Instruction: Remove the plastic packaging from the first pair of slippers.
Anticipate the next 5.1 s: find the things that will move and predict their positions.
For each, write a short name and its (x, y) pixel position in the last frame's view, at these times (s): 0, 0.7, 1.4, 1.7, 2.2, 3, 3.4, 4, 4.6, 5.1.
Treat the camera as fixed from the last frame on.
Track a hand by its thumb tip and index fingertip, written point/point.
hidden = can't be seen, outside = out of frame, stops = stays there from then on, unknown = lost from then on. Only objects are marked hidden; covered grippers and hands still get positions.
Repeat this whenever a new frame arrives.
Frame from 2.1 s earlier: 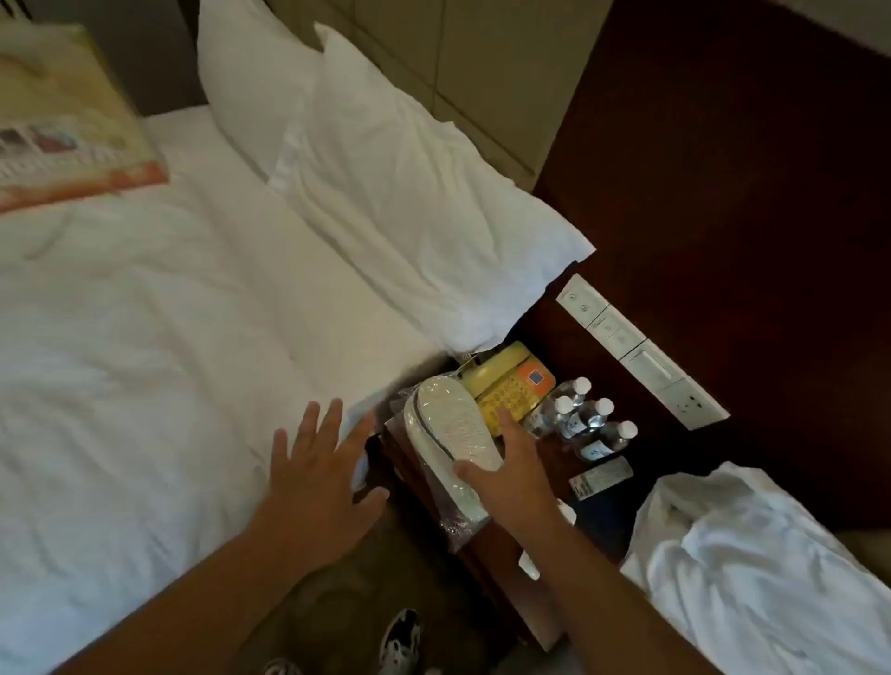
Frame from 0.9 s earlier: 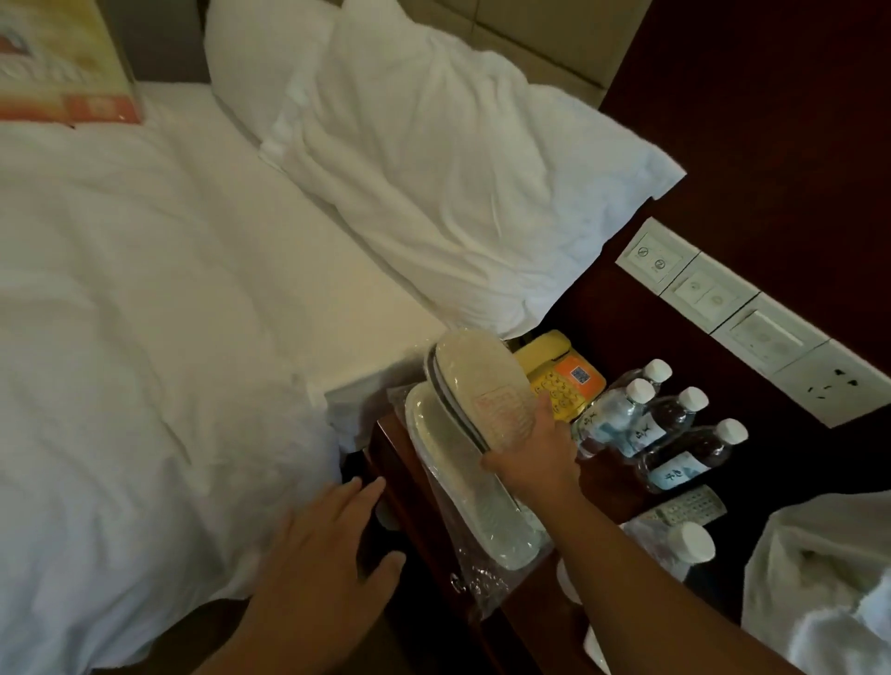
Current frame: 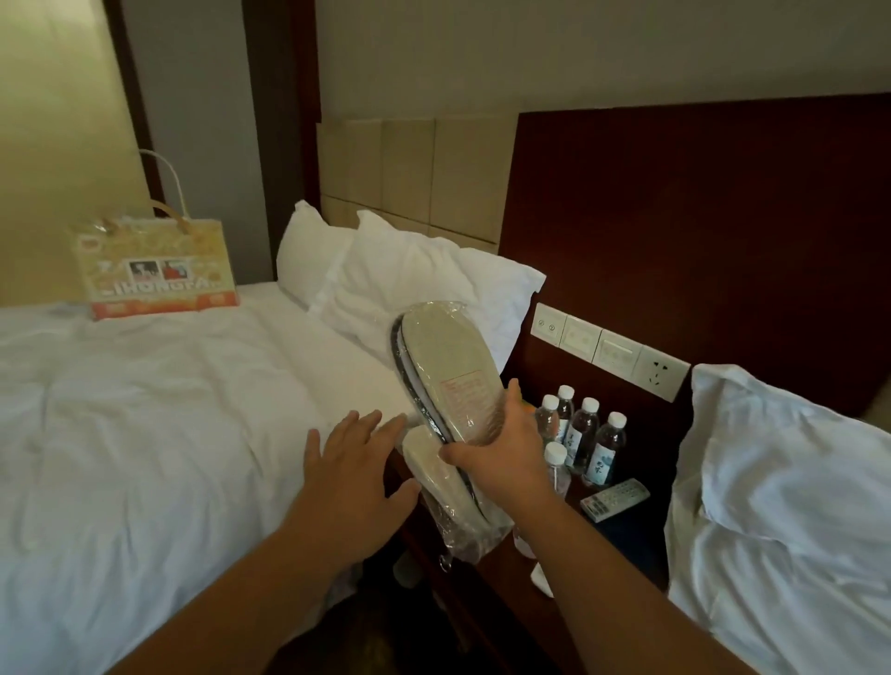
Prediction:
pair of dark-trimmed slippers: (452, 390) (468, 397) (438, 352) (434, 327) (419, 314) (387, 285) (366, 274) (367, 271) (376, 283) (370, 299)
clear plastic slipper bag: (455, 401) (468, 407) (441, 363) (436, 344) (424, 334) (408, 313) (390, 300) (374, 285) (376, 287) (370, 299)
left hand: (417, 471)/(400, 405) (452, 425)/(414, 363) (466, 372)/(414, 353) (463, 352)/(410, 334) (451, 337)/(391, 319) (409, 285)/(367, 297) (391, 276)/(352, 287) (392, 276)/(349, 285) (404, 315)/(382, 304) (414, 346)/(413, 321)
right hand: (435, 451)/(514, 375) (495, 395)/(460, 412) (539, 353)/(506, 374) (476, 475)/(473, 432) (477, 492)/(483, 467) (497, 439)/(521, 411) (549, 412)/(542, 406) (453, 415)/(445, 388) (445, 386)/(438, 347) (475, 355)/(423, 357)

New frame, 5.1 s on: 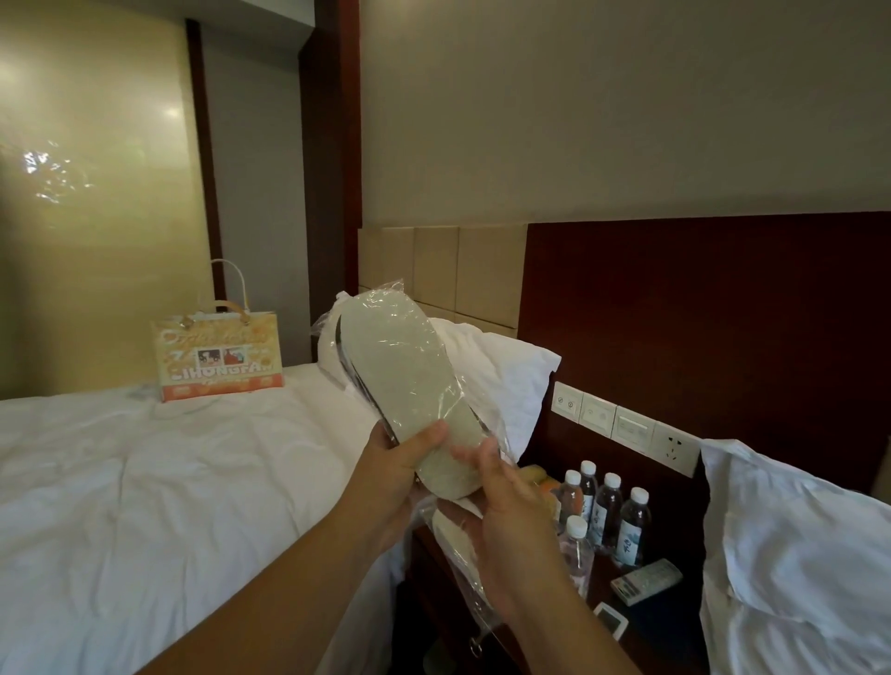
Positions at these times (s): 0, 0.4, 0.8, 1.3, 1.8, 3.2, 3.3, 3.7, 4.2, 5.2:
pair of dark-trimmed slippers: (412, 392) (384, 378) (397, 383) (411, 384) (436, 418) (462, 455) (466, 453) (466, 457) (475, 467) (511, 494)
clear plastic slipper bag: (412, 392) (384, 376) (398, 378) (410, 377) (432, 402) (410, 368) (412, 359) (416, 375) (400, 370) (299, 330)
left hand: (444, 427)/(443, 407) (422, 410)/(413, 390) (432, 427)/(411, 401) (446, 428)/(433, 403) (448, 414)/(443, 407) (428, 384)/(427, 388) (430, 377)/(429, 386) (455, 418)/(455, 422) (425, 398)/(426, 400) (385, 407)/(360, 397)
right hand: (488, 435)/(451, 436) (465, 463)/(459, 459) (503, 445)/(494, 439) (466, 462)/(469, 447) (468, 489)/(482, 455) (504, 529)/(511, 485) (509, 528)/(516, 484) (508, 530)/(516, 487) (532, 537)/(532, 490) (595, 564)/(582, 517)

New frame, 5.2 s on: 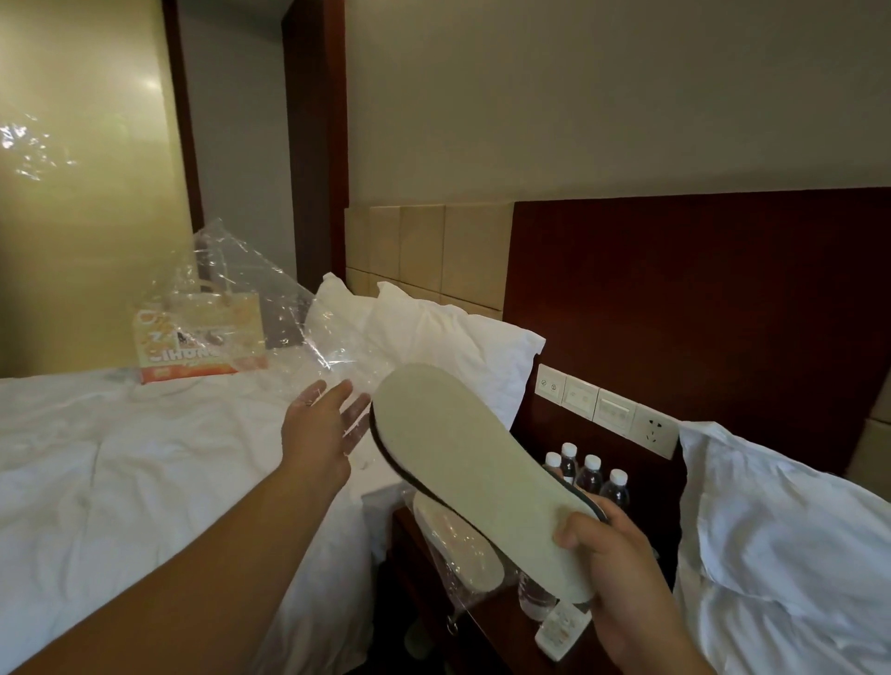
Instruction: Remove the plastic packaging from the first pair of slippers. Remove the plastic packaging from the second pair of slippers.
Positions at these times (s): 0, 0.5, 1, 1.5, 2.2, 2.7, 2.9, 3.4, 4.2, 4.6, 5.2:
pair of dark-trimmed slippers: (482, 476) (610, 452) (664, 519) (677, 659) outside outside stops
clear plastic slipper bag: (258, 306) (471, 405) (644, 638) outside outside stops
clear plastic slipper bag: (457, 554) (457, 554) (457, 554) (457, 554) (457, 554) (457, 554) (457, 536) (456, 536) (469, 542) (469, 534) (444, 484)
white slipper with logo: (458, 546) (458, 546) (458, 546) (458, 546) (458, 546) (458, 546) (459, 528) (456, 527) (468, 534) (476, 511) hidden
white slipper with logo: hidden hidden hidden hidden hidden hidden hidden hidden (469, 551) (467, 545) (435, 502)
left hand: (352, 388)/(328, 378) (500, 483)/(482, 462) (622, 642)/(620, 623) outside outside/(554, 634) (480, 587)/(463, 553) (468, 585)/(448, 562) (464, 577)/(459, 585) (435, 542)/(431, 546) (432, 496)/(445, 505) (449, 506)/(431, 436)
right hand: (559, 548)/(549, 500) (679, 548)/(675, 520) (719, 609)/(721, 591) outside outside (577, 652)/(598, 589) (539, 618)/(555, 554) (514, 602)/(521, 553) (501, 547)/(504, 541) (484, 533)/(493, 509) (489, 424)/(487, 422)

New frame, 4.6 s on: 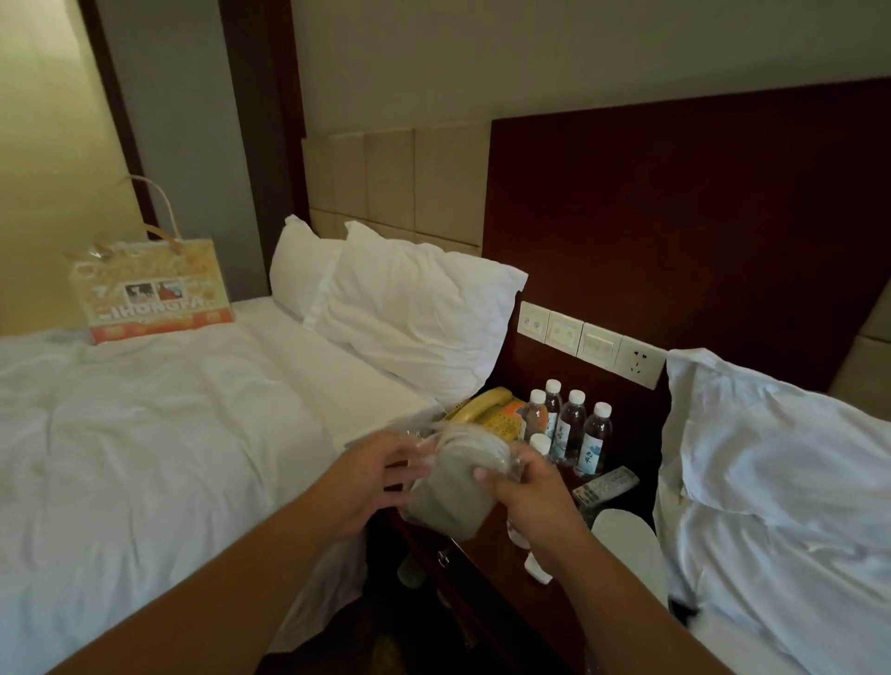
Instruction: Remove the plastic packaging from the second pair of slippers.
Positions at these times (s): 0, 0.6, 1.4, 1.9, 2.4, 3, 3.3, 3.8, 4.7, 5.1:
clear plastic slipper bag: (459, 476) (430, 426) (425, 423) (417, 456) (403, 440) (394, 455) (389, 465) (388, 482) (359, 344) (345, 321)
white slipper with logo: (466, 452) hidden hidden hidden hidden (385, 444) (376, 448) (383, 453) hidden hidden
white slipper with logo: (457, 487) (422, 447) (405, 453) (403, 486) (383, 474) (379, 482) (374, 490) (373, 502) (368, 357) (383, 386)
left hand: (417, 440)/(432, 448) (437, 449)/(413, 378) (418, 466)/(410, 413) (416, 497)/(407, 445) (395, 488)/(383, 433) (397, 499)/(375, 448) (386, 508)/(373, 452) (389, 524)/(384, 464) (405, 368)/(405, 363) (380, 345)/(377, 337)
right hand: (474, 473)/(482, 449) (478, 360)/(475, 358) (510, 264)/(506, 276) (444, 275)/(445, 280) (475, 337)/(532, 285) (471, 371)/(457, 347) (506, 402)/(460, 386) (452, 469)/(431, 424) (422, 431)/(413, 407) (432, 468)/(427, 429)

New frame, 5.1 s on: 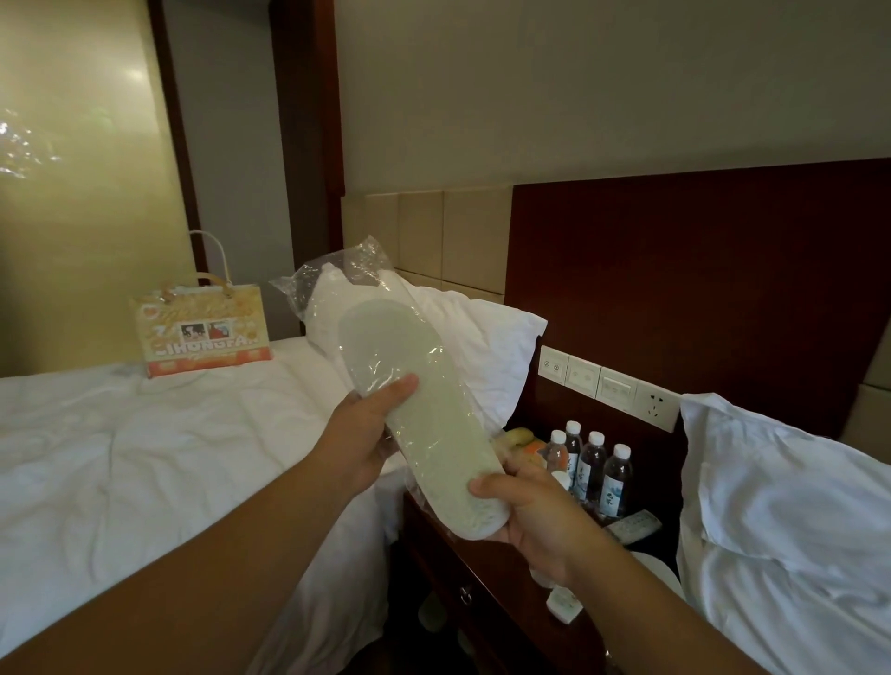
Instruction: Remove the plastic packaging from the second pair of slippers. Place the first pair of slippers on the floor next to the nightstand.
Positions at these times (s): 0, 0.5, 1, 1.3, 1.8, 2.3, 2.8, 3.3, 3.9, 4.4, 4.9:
clear plastic slipper bag: (390, 362) (405, 363) (385, 352) (323, 327) (420, 442) (475, 489) (479, 518) (479, 580) stops
white slipper with logo: hidden hidden hidden hidden (529, 440) (511, 457) (524, 459) (471, 446) (430, 419) (416, 417) (402, 429)
white slipper with logo: (422, 418) (432, 420) (445, 446) (457, 479) (558, 442) (535, 454) (541, 452) (493, 436) (462, 421) (476, 405) (484, 428)
left hand: (421, 383)/(416, 376) (448, 406)/(445, 403) (413, 401)/(416, 404) (389, 386)/(393, 384) (421, 463)/(419, 449) (472, 512)/(470, 513) (477, 510)/(472, 539) (459, 422)/(476, 448) (459, 443)/(442, 432) (413, 431)/(417, 419) (379, 422)/(386, 396)
right hand: (463, 489)/(458, 457) (461, 487)/(457, 464) (484, 513)/(477, 488) (498, 543)/(490, 515) (607, 504)/(572, 486) (562, 479)/(546, 477) (566, 473)/(550, 473) (514, 460)/(508, 456) (474, 471)/(481, 418) (479, 458)/(457, 439) (494, 458)/(461, 442)

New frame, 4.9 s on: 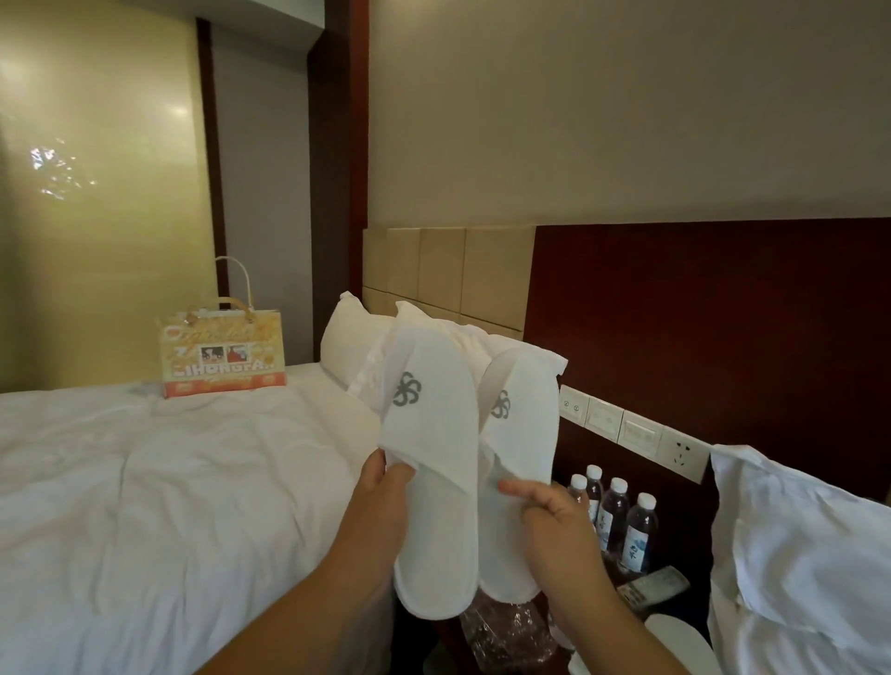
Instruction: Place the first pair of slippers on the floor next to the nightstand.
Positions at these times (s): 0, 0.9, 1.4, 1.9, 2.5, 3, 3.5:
white slipper with logo: (432, 470) (463, 468) (440, 461) (436, 457) (428, 462) (415, 453) (377, 458)
white slipper with logo: (515, 473) (486, 496) (468, 497) (468, 493) (467, 491) (476, 463) (470, 452)
left hand: (409, 462)/(417, 435) (463, 483)/(450, 437) (457, 483)/(454, 488) unknown
right hand: (525, 506)/(492, 487) (486, 479)/(463, 495) (452, 507)/(452, 540) (451, 500)/(450, 527) (437, 497)/(443, 532) (442, 489)/(444, 473) (463, 484)/(495, 419)

